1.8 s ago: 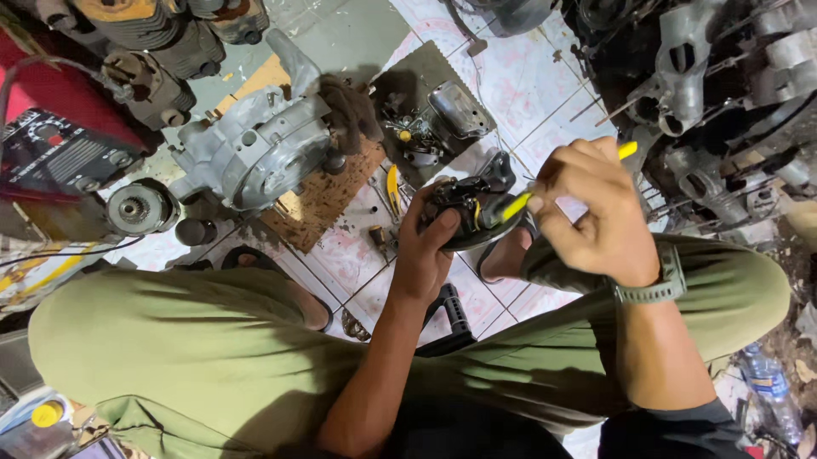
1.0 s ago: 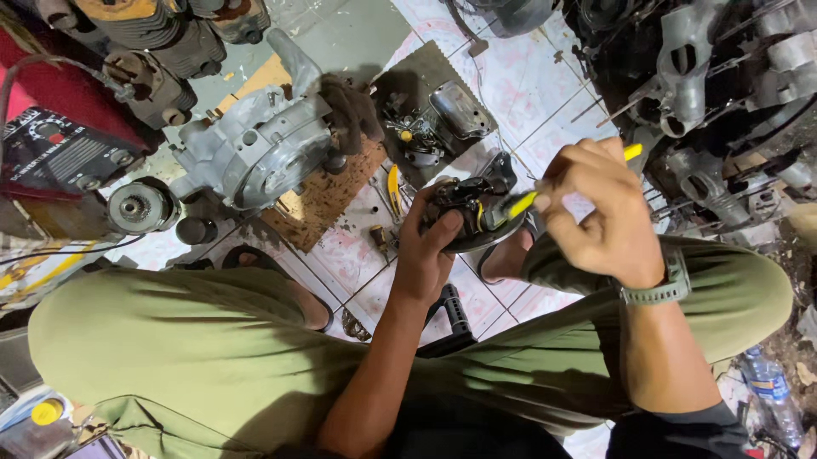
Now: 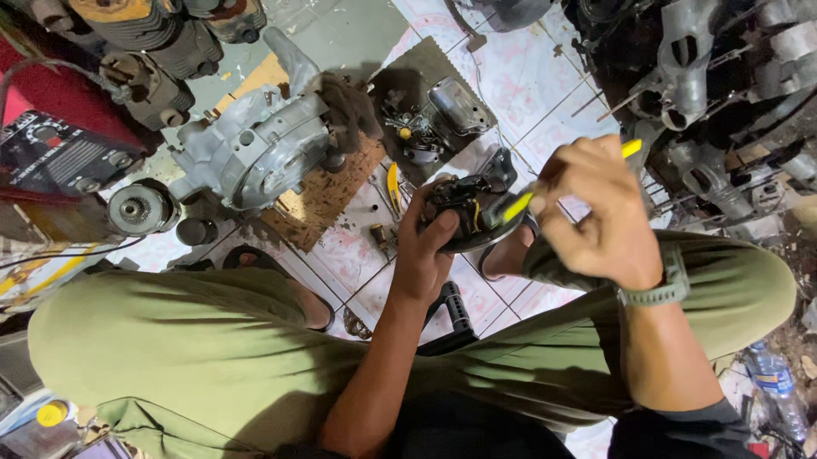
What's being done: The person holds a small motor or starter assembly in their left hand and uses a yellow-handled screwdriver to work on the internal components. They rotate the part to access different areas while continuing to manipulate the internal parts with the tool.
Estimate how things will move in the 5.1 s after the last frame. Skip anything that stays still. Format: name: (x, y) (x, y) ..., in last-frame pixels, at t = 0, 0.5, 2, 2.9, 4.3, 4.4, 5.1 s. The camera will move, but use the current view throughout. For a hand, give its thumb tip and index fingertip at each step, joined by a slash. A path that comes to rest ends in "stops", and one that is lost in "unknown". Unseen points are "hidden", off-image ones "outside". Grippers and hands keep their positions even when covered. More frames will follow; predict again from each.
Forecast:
yellow-handled brush: (522, 203) (519, 205) (514, 217) (527, 203) (514, 223) (512, 222) (519, 209)
right hand: (537, 200)/(553, 211) (528, 201)/(545, 213) (522, 214)/(539, 223) (540, 199)/(557, 211) (523, 223)/(539, 231) (525, 218)/(539, 227) (526, 208)/(545, 217)

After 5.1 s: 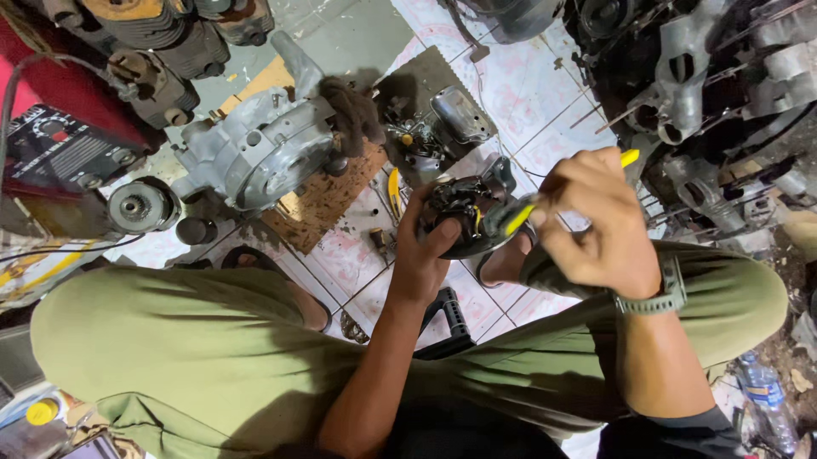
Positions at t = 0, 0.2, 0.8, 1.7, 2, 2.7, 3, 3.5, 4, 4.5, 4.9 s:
yellow-handled brush: (525, 214) (515, 225) (528, 216) (538, 218) (531, 231) (516, 240) (518, 235) (531, 220) (520, 235) (524, 228) (514, 233)
left hand: (451, 223)/(441, 182) (450, 223)/(441, 182) (453, 224)/(442, 182) (465, 242)/(443, 176) (468, 246)/(437, 176) (461, 240)/(435, 175) (456, 234)/(438, 175) (464, 237)/(439, 174) (462, 234)/(442, 174) (456, 231)/(440, 175) (448, 227)/(441, 181)
right hand: (532, 213)/(549, 223) (522, 225)/(538, 232) (535, 212)/(552, 222) (549, 213)/(568, 227) (542, 223)/(562, 235) (527, 233)/(548, 243) (528, 229)/(557, 239) (542, 211)/(571, 230) (532, 233)/(559, 247) (535, 221)/(557, 234) (525, 225)/(544, 237)

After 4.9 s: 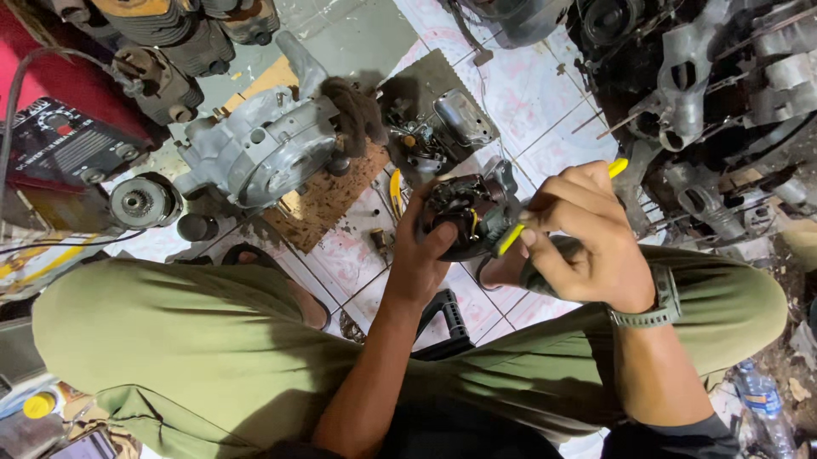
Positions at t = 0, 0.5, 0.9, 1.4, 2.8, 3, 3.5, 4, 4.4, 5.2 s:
yellow-handled brush: (516, 233) (531, 212) (519, 224) (536, 201) (521, 210) (533, 201) (530, 198) (522, 210) (528, 204) (532, 188)
left hand: (450, 227)/(443, 182) (451, 224)/(445, 182) (457, 223)/(446, 183) (460, 220)/(449, 183) (461, 214)/(457, 191) (462, 215)/(455, 190) (462, 215)/(453, 187) (462, 215)/(452, 185) (457, 219)/(447, 185) (433, 215)/(450, 193)
right hand: (526, 225)/(545, 238) (541, 207)/(562, 224) (526, 225)/(536, 230) (550, 198)/(557, 204) (526, 210)/(540, 221) (545, 198)/(558, 210) (542, 196)/(553, 208) (530, 209)/(542, 218) (539, 203)/(553, 215) (540, 195)/(541, 188)

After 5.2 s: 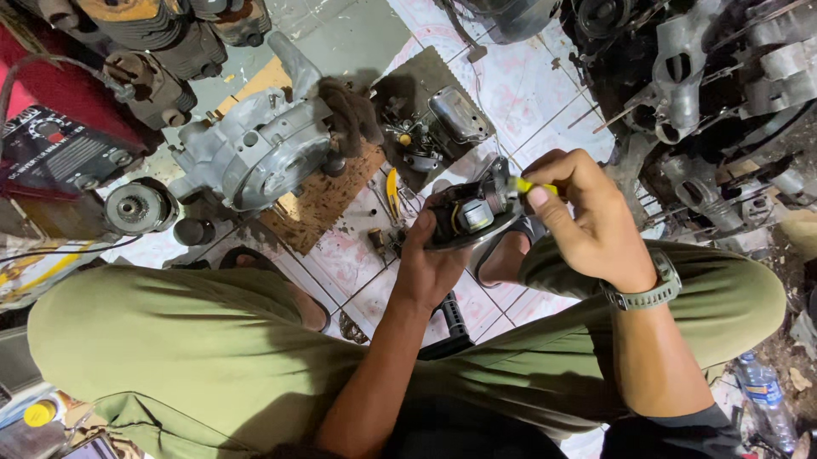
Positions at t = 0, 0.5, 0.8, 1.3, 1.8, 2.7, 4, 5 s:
yellow-handled brush: (526, 186) (548, 160) (529, 190) (551, 178) (533, 190) (535, 190) (525, 195) (523, 199)
left hand: (428, 215)/(444, 193) (433, 204)/(461, 191) (449, 219)/(457, 188) (449, 227)/(471, 190) (450, 227)/(459, 186) (453, 218)/(446, 184) stops
right hand: (534, 193)/(536, 186) (557, 176)/(559, 171) (542, 199)/(537, 192) (567, 192)/(565, 186) (552, 203)/(551, 190) (554, 192)/(554, 192) (537, 196)/(553, 206) (533, 200)/(550, 212)

